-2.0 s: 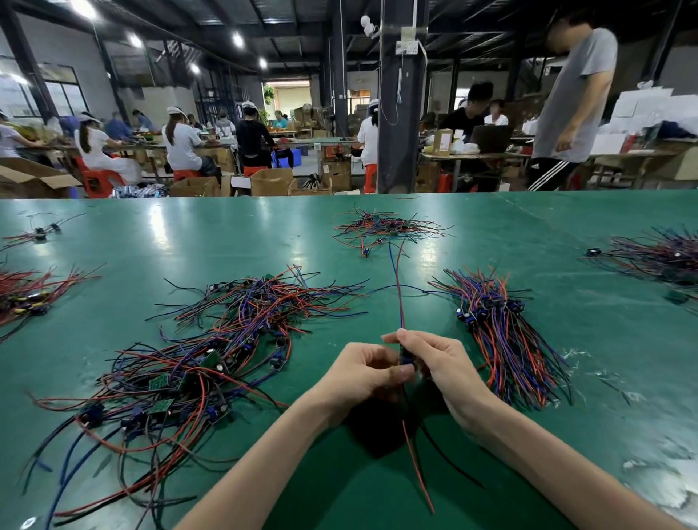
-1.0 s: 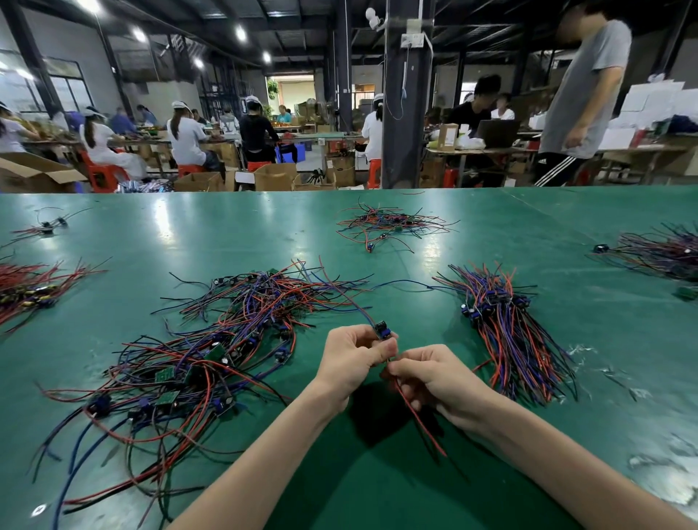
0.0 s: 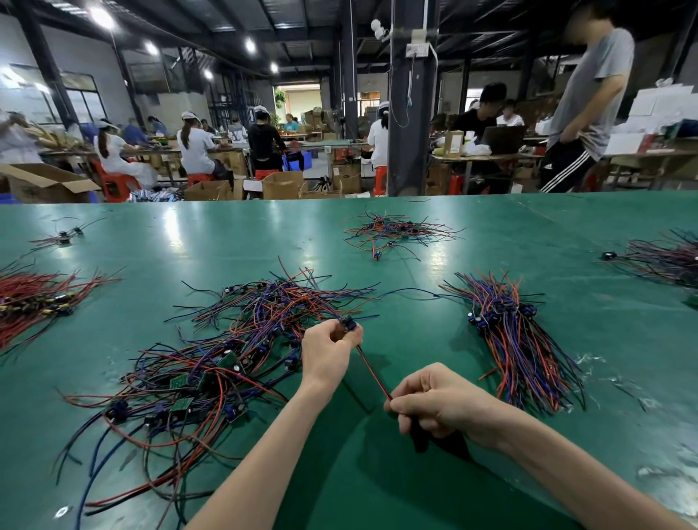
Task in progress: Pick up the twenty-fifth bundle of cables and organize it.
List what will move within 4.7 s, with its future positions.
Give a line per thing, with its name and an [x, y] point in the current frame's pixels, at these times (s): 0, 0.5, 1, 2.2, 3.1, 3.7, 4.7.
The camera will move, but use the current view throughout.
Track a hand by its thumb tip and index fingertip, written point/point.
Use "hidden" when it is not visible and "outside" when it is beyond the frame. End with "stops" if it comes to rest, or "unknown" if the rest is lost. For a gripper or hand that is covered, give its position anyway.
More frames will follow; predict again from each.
small circuit module with red, black and blue wires: [349, 323] [376, 331] [384, 337] [350, 320] [370, 331] [352, 323] [499, 319]
left hand: [361, 325]/[360, 337] [392, 336]/[389, 346] [396, 343]/[394, 350] [364, 323]/[363, 335] [386, 335]/[383, 339] [366, 325]/[367, 335] [385, 337]/[392, 357]
right hand: [390, 406]/[390, 414] [389, 362]/[392, 390] [391, 375]/[400, 391] [382, 406]/[383, 414] [390, 383]/[396, 396] [382, 404]/[385, 414] [507, 333]/[504, 347]

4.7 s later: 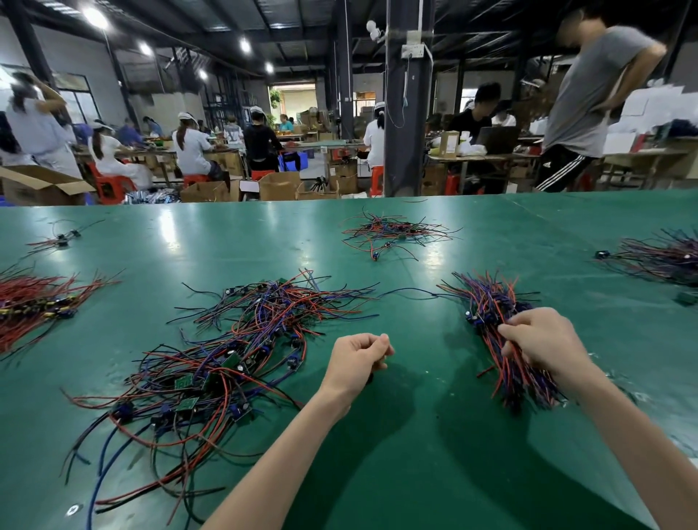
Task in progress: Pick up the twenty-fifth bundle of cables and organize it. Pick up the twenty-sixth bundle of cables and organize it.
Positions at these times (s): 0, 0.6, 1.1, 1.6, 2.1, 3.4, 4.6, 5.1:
small circuit module with red, black and blue wires: hidden hidden hidden hidden hidden [375, 306] [406, 312] [400, 315]
left hand: [386, 335]/[393, 355] [355, 324]/[371, 324] [357, 332]/[368, 337] [347, 333]/[357, 339] [344, 334]/[352, 336] [370, 314]/[374, 292] [388, 337]/[392, 336] [371, 318]/[373, 327]
right hand: [504, 331]/[501, 344] [487, 329]/[494, 326] [421, 366]/[419, 357] [430, 358]/[434, 356] [427, 370]/[419, 361] [388, 343]/[387, 338] [400, 326]/[399, 332] [402, 325]/[399, 324]

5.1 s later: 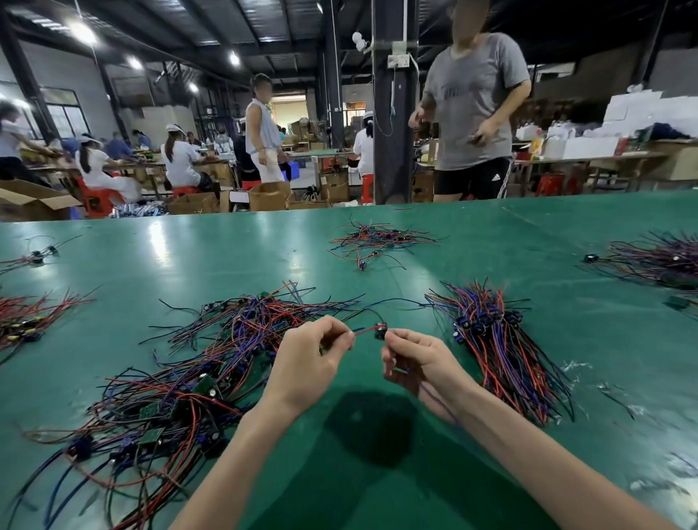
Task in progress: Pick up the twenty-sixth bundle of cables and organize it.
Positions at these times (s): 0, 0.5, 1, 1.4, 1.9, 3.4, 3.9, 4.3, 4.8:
small circuit module with red, black and blue wires: [381, 330] [373, 344] [363, 305] [377, 255] stops
small circuit module with red, black and blue wires: hidden hidden hidden hidden hidden [316, 290] [368, 367] [356, 411] [359, 394]
left hand: [351, 334]/[353, 344] [359, 343]/[368, 332] [357, 317]/[353, 327] [337, 259]/[320, 274] [283, 329]/[291, 325] [288, 195]/[290, 199] [343, 299]/[343, 298] [326, 345]/[325, 353] [361, 378]/[359, 386]
right hand: [383, 340]/[381, 339] [380, 344]/[370, 355] [397, 321]/[369, 353] [415, 316]/[370, 345] [403, 321]/[369, 349] [381, 350]/[365, 353] [378, 350]/[370, 351] [371, 370]/[377, 367] [358, 393]/[359, 391]

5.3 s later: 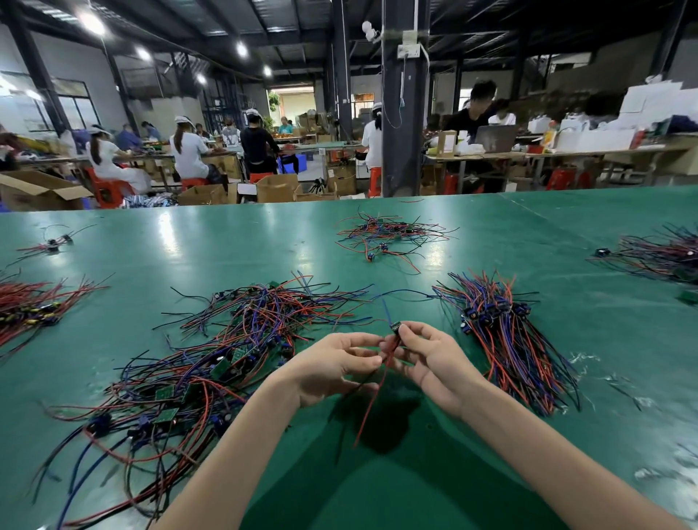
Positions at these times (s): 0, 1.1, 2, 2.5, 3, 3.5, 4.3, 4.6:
small circuit module with red, black and blue wires: [398, 331] [376, 357] [385, 369] [396, 374] [391, 378] [394, 368] [386, 380] [402, 354]
left hand: [383, 358]/[395, 346] [372, 333]/[375, 328] [383, 333]/[382, 339] [361, 321]/[358, 324] [321, 299]/[322, 313] [365, 316]/[369, 327] [327, 305]/[331, 314] [383, 329]/[395, 351]
right hand: [396, 330]/[396, 329] [375, 380]/[371, 362] [370, 357]/[376, 370] [372, 363]/[380, 373] [370, 368]/[380, 382] [374, 351]/[380, 369] [366, 368]/[377, 387] [390, 332]/[392, 352]

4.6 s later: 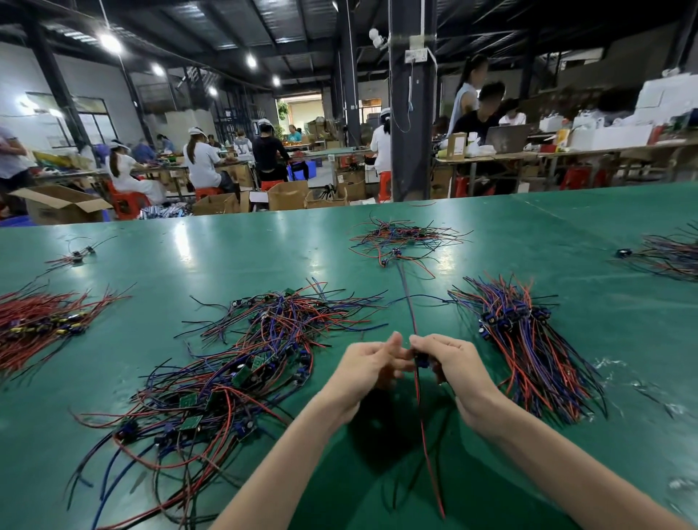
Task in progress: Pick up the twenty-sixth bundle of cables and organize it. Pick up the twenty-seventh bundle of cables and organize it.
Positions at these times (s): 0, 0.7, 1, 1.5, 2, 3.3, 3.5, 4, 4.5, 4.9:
small circuit module with red, black and blue wires: [421, 360] [383, 321] [386, 323] [348, 310] [332, 305] [395, 327] [428, 299] [514, 318] hidden hidden
short loose reddish wire: [349, 353] [349, 353] [349, 353] [349, 353] [349, 353] [349, 353] [349, 353] [377, 373] [373, 366] hidden
left hand: [401, 335]/[414, 357] [399, 335]/[405, 340] [397, 332]/[403, 342] [357, 316]/[363, 324] [345, 311]/[351, 320] [404, 339]/[408, 345] [396, 337]/[398, 342] [382, 362]/[358, 375] [376, 370]/[358, 385] [378, 236]/[356, 239]
right hand: [409, 338]/[412, 358] [386, 355]/[396, 367] [386, 362]/[394, 374] [385, 381]/[378, 391] [392, 382]/[380, 389] [392, 359]/[396, 367] [424, 330]/[426, 336] [526, 333]/[532, 329] [451, 324]/[457, 333] [425, 351]/[432, 363]

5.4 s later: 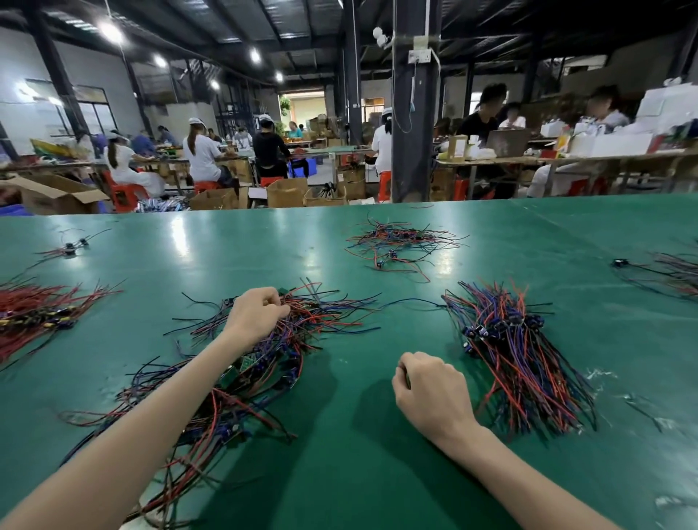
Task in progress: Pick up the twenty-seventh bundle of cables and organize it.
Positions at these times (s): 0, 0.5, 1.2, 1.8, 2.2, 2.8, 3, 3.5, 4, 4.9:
small circuit module with red, black and blue wires: hidden hidden [282, 274] [354, 290] [399, 347] [394, 375] [394, 381] [392, 390] [391, 402] [391, 386]
left hand: [287, 306]/[274, 315] [277, 311]/[289, 287] [278, 273]/[276, 264] [369, 292]/[355, 293] [396, 364]/[395, 349] [399, 351]/[404, 352] [395, 352]/[396, 359] [366, 335]/[365, 345] [333, 319]/[329, 323] [386, 344]/[387, 362]
right hand: [398, 363]/[404, 377] [396, 365]/[401, 373] [396, 366]/[400, 372] [397, 347]/[396, 361] [399, 340]/[395, 343] [392, 362]/[384, 362] [387, 368]/[389, 373] [383, 379]/[384, 386] [380, 391]/[387, 399] [383, 374]/[389, 384]

